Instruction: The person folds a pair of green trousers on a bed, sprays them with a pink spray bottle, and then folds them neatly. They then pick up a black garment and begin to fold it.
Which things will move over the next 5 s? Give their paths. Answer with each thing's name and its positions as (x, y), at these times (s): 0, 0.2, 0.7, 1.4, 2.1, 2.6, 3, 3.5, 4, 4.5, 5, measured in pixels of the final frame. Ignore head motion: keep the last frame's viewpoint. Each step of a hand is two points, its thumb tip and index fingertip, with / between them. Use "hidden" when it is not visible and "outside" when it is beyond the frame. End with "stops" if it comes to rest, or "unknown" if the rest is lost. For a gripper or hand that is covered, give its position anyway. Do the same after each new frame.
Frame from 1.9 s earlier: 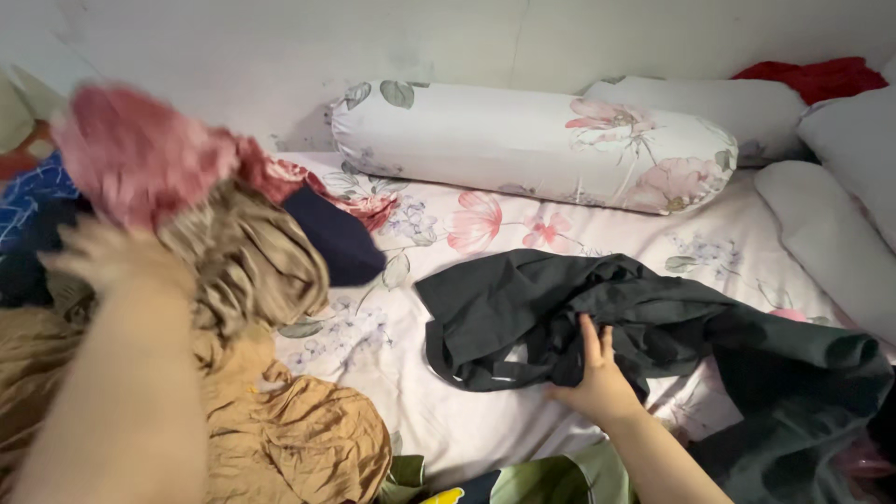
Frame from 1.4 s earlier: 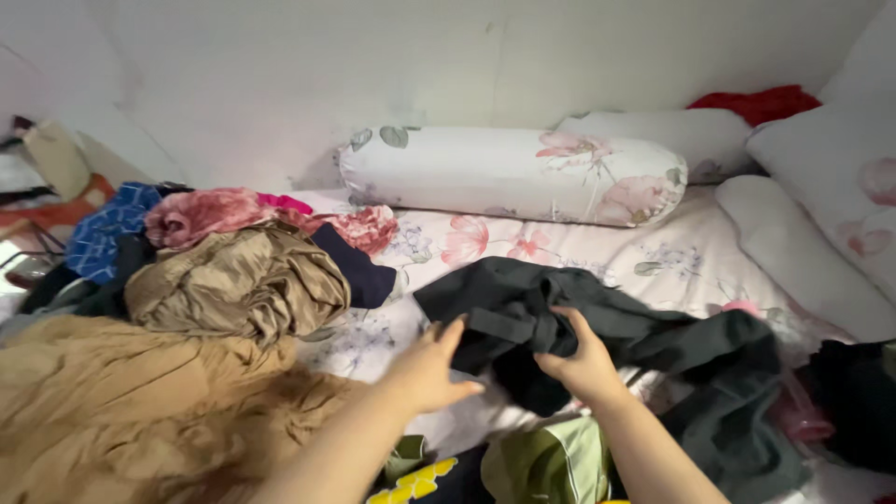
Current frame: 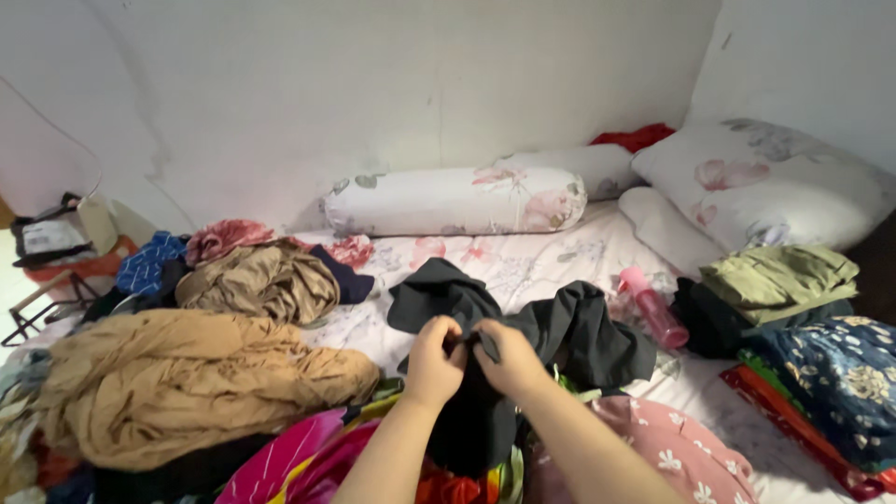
black trousers: (490, 343) (488, 347) (483, 336) (472, 365) (473, 350) (465, 348) (473, 357) (474, 347) (474, 354) (465, 352) (486, 327)
left hand: (461, 347)/(456, 337) (455, 370)/(448, 361) (440, 361)/(444, 359) (405, 357)/(415, 357) (421, 385)/(424, 357) (381, 354)/(371, 343) (402, 376)/(396, 342) (415, 363)/(423, 370) (378, 371)/(380, 374) (417, 359)/(388, 340) (457, 432)/(438, 392)
right hand: (480, 349)/(475, 333) (470, 364)/(466, 351) (487, 342)/(485, 334) (478, 360)/(510, 324) (484, 368)/(478, 350) (503, 356)/(507, 338) (469, 406)/(468, 379) (530, 344)/(525, 316) (510, 358)/(504, 348) (499, 371)/(511, 316) (544, 303)/(543, 285)

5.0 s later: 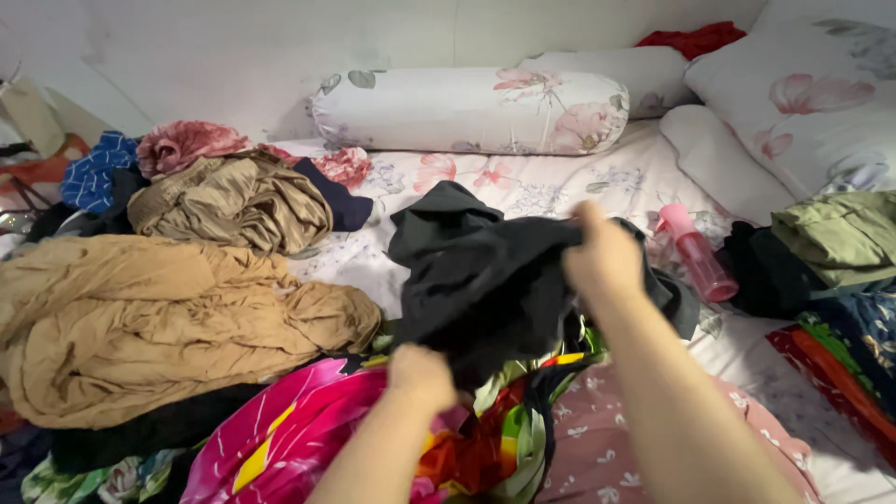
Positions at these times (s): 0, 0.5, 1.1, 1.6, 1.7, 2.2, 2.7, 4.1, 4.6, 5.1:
black trousers: (504, 280) (484, 289) (500, 287) (528, 183) (539, 78) (524, 240) (489, 283) (471, 258) (450, 263) (450, 266)
left hand: (466, 396)/(445, 350) (440, 376)/(448, 378) (430, 371)/(433, 366) (391, 198)/(360, 182) (380, 68)/(344, 68) (390, 175)/(383, 149) (455, 215)/(472, 194) (456, 321)/(454, 291) (364, 289)/(360, 277) (374, 300)/(363, 270)
right hand: (577, 254)/(577, 232) (517, 356)/(512, 284) (532, 336)/(534, 315) (716, 94)/(696, 69) (777, 16)/outside (633, 163)/(625, 148) (513, 286)/(502, 233) (530, 312)/(516, 270) (575, 271)/(589, 249) (575, 266)/(585, 252)

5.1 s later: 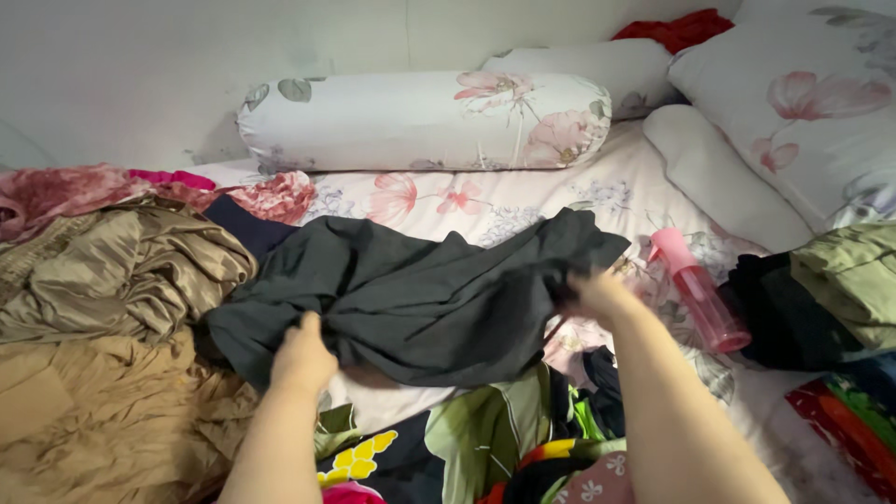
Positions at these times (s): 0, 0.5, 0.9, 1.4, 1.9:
black trousers: (420, 301) (426, 293) (421, 279) (433, 318) (443, 330)
left hand: (328, 352)/(312, 315) (355, 393)/(332, 325) (301, 313)/(298, 300) (401, 344)/(370, 336) (447, 284)/(434, 270)
right hand: (568, 290)/(579, 271) (630, 284)/(641, 277) (635, 283)/(637, 260) (562, 284)/(578, 253) (507, 330)/(520, 280)

